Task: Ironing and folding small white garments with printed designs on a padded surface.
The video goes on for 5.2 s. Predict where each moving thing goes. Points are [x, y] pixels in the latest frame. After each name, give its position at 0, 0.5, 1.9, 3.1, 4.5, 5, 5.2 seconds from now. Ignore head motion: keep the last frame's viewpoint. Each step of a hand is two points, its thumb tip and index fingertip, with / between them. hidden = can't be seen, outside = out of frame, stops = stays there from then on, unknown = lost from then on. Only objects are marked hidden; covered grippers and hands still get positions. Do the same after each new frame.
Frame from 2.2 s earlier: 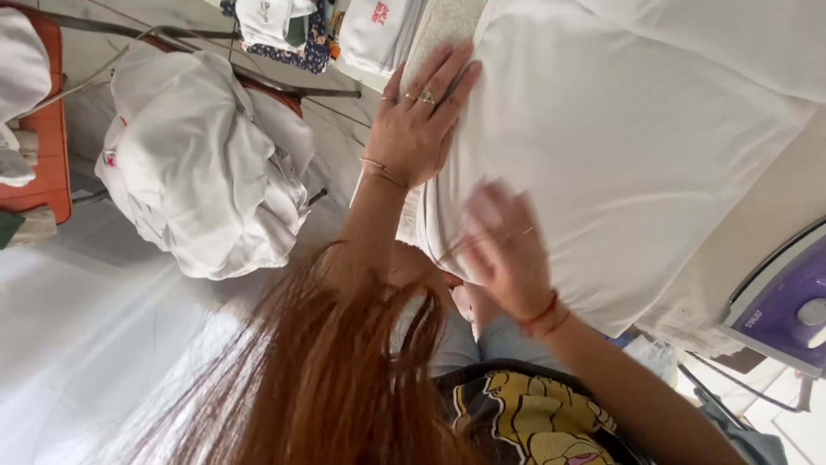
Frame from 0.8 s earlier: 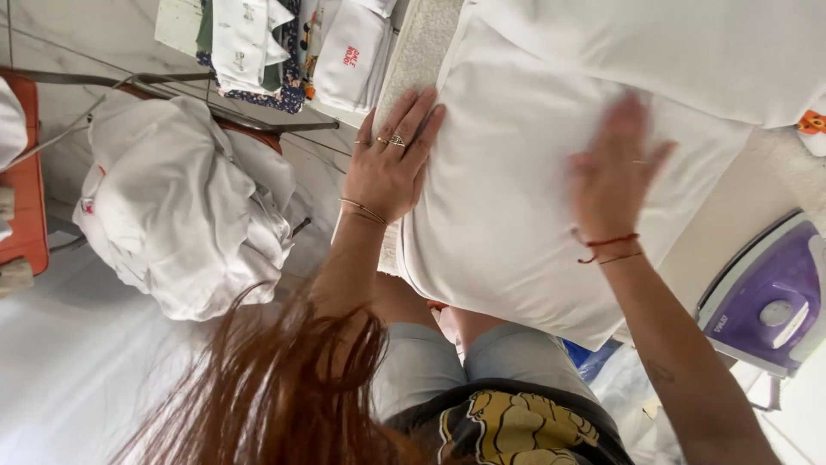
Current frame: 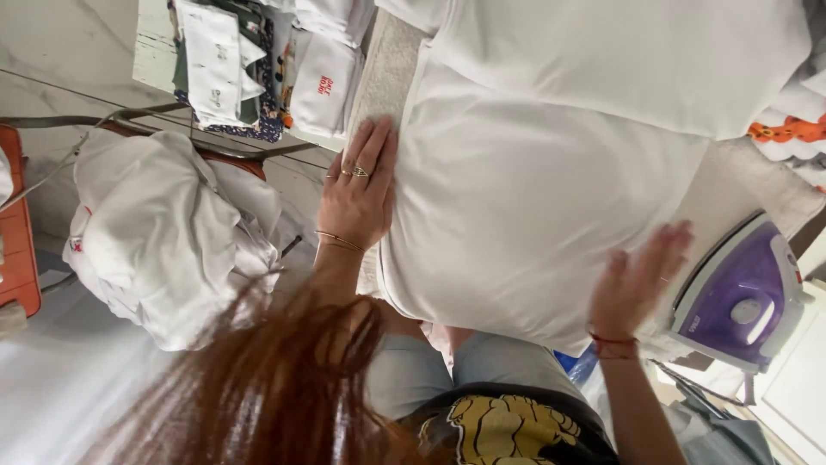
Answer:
plain white cloth: [542, 168] [559, 157] [555, 154] [559, 164] [558, 158] stops
left hand: [392, 170]/[397, 130] [394, 167]/[398, 122] [406, 164]/[412, 121] stops
right hand: [613, 252]/[668, 225] [670, 214]/[728, 200] [661, 163]/[645, 170] [713, 183]/[718, 181] [688, 183]/[689, 181] [781, 228]/[809, 206] [572, 204]/[615, 169]

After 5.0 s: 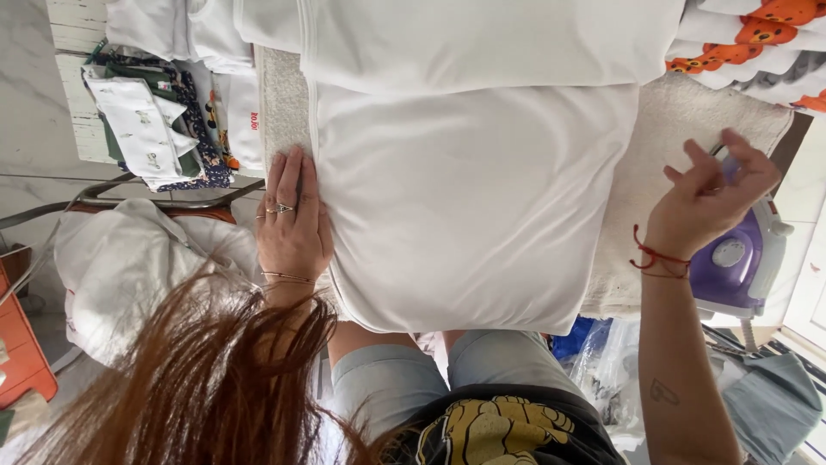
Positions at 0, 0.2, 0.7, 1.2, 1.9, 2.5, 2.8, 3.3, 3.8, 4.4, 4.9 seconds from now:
plain white cloth: [467, 155] [466, 157] [467, 158] [466, 153] [469, 157] [467, 162] [466, 164] [471, 169] [470, 182] [469, 214] [461, 196]
left hand: [317, 200]/[309, 158] [320, 200]/[312, 158] [321, 197]/[315, 157] [316, 200]/[310, 158] [315, 202]/[305, 159] [319, 202]/[313, 161] [322, 203]/[315, 161] [321, 202]/[312, 160] [315, 194]/[303, 156] [389, 326]/[366, 319] [428, 309]/[428, 305]
right hand: [717, 176]/[735, 150] [500, 197]/[533, 153] [648, 155]/[720, 111] [511, 212]/[519, 155] [564, 146]/[556, 154] [560, 217]/[559, 216] [584, 208]/[582, 214] [507, 250]/[528, 209] [464, 265]/[468, 223] [738, 294]/[732, 291] [584, 374]/[617, 339]

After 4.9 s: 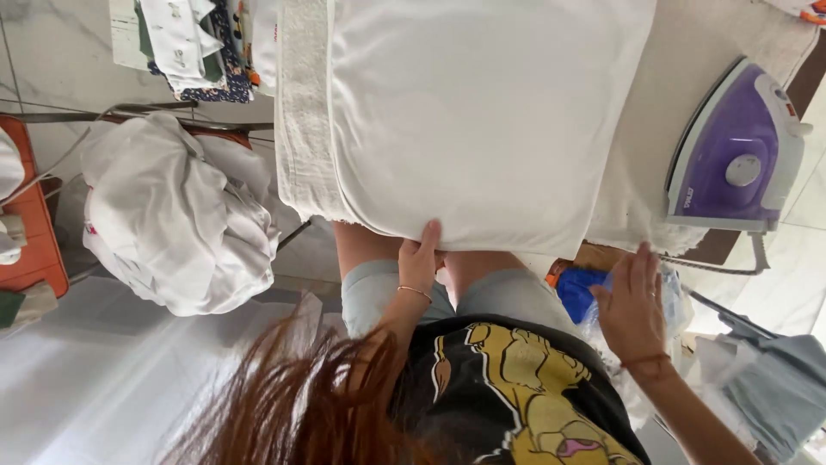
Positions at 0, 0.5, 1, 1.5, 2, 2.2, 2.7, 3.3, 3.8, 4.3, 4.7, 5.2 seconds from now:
plain white cloth: [478, 114] [473, 119] [476, 117] [475, 126] [464, 129] [468, 120] [482, 118] [490, 123] [493, 126] [500, 128] [462, 78] [471, 40]
left hand: [434, 228]/[435, 231] [435, 220]/[443, 235] [437, 218]/[444, 227] [434, 225]/[438, 226] [428, 230]/[436, 238] [431, 226]/[439, 231] [437, 229]/[443, 233] [489, 253]/[477, 241] [498, 257]/[484, 237] [492, 256]/[471, 231] [337, 209]/[299, 222] [327, 64]/[324, 54]
right hand: [589, 287]/[626, 254] [605, 291]/[643, 260] [582, 270]/[622, 236] [572, 237]/[611, 194] [502, 242]/[521, 200] [597, 266]/[631, 232] [505, 243]/[515, 197] [501, 237]/[506, 218] [530, 215]/[547, 201] [539, 280]/[525, 265] [435, 110]/[464, 57] [776, 120]/[822, 112]

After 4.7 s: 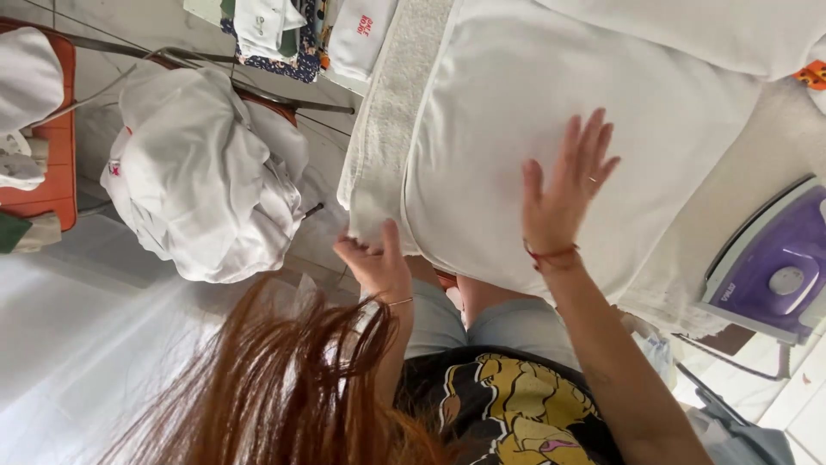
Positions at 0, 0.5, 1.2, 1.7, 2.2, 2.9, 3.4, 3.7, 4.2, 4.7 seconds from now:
purple and white steam iron: [774, 265] [774, 265] [618, 113] [532, 265] [767, 266] stops
plain white cloth: [568, 136] [587, 103] [545, 96] [605, 51] [624, 62] [635, 34] [686, 37] [552, 172] [591, 166] [595, 163]
left hand: [396, 222]/[353, 225] [431, 83]/[426, 71] outside outside outside outside outside [408, 216]/[384, 182] [541, 207]/[567, 179] [646, 409]/[634, 410]
right hand: [531, 158]/[575, 117] outside [619, 96]/[644, 58] [520, 288]/[515, 244] [797, 254]/outside [803, 137]/outside [823, 218]/outside [611, 303]/[620, 304] [591, 294]/[649, 273] [769, 340]/[774, 318]

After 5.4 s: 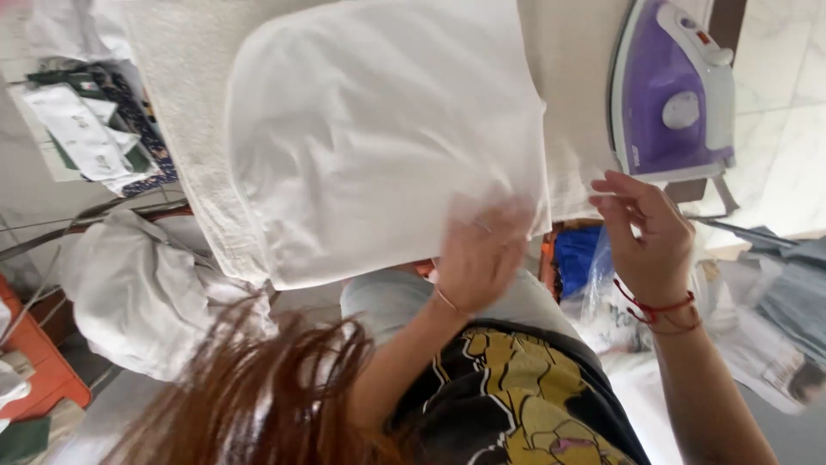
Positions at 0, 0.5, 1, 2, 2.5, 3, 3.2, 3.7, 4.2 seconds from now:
plain white cloth: [387, 136] [394, 137] [390, 143] [372, 145] [363, 146] [361, 145] [370, 144] [362, 148] [360, 141]
left hand: [519, 236]/[531, 203] [585, 340]/[540, 339] [476, 235]/[449, 181] [487, 240]/[487, 216] [463, 239]/[474, 211] [468, 251]/[475, 232] [15, 292]/outside [270, 159]/[214, 110] [420, 181]/[427, 141]
right hand: [610, 197]/[606, 179] [610, 176]/[606, 162] [499, 201]/[503, 203] [471, 214]/[467, 173] [470, 216]/[467, 177] [472, 213]/[470, 174] [467, 223]/[466, 180] [466, 226]/[465, 182] [405, 193]/[391, 158]

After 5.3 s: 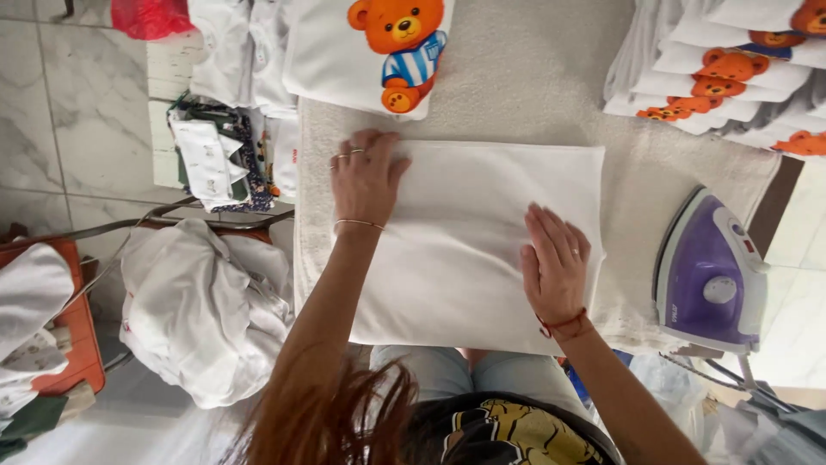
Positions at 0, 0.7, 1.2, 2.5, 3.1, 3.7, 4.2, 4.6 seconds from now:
plain white cloth: [475, 245] [473, 243] [477, 238] [457, 240] [439, 239] [445, 229] stops
left hand: [410, 161]/[395, 137] [391, 151]/[389, 141] [393, 147]/[389, 138] [374, 146]/[376, 142] [363, 144]/[373, 141] stops
right hand: [525, 245]/[525, 214] [542, 222]/[563, 179] [578, 178]/[579, 174] [460, 157]/[463, 144] [413, 153]/[417, 144] [481, 122]/[483, 116] [525, 108]/[517, 119] [476, 121]/[479, 132]

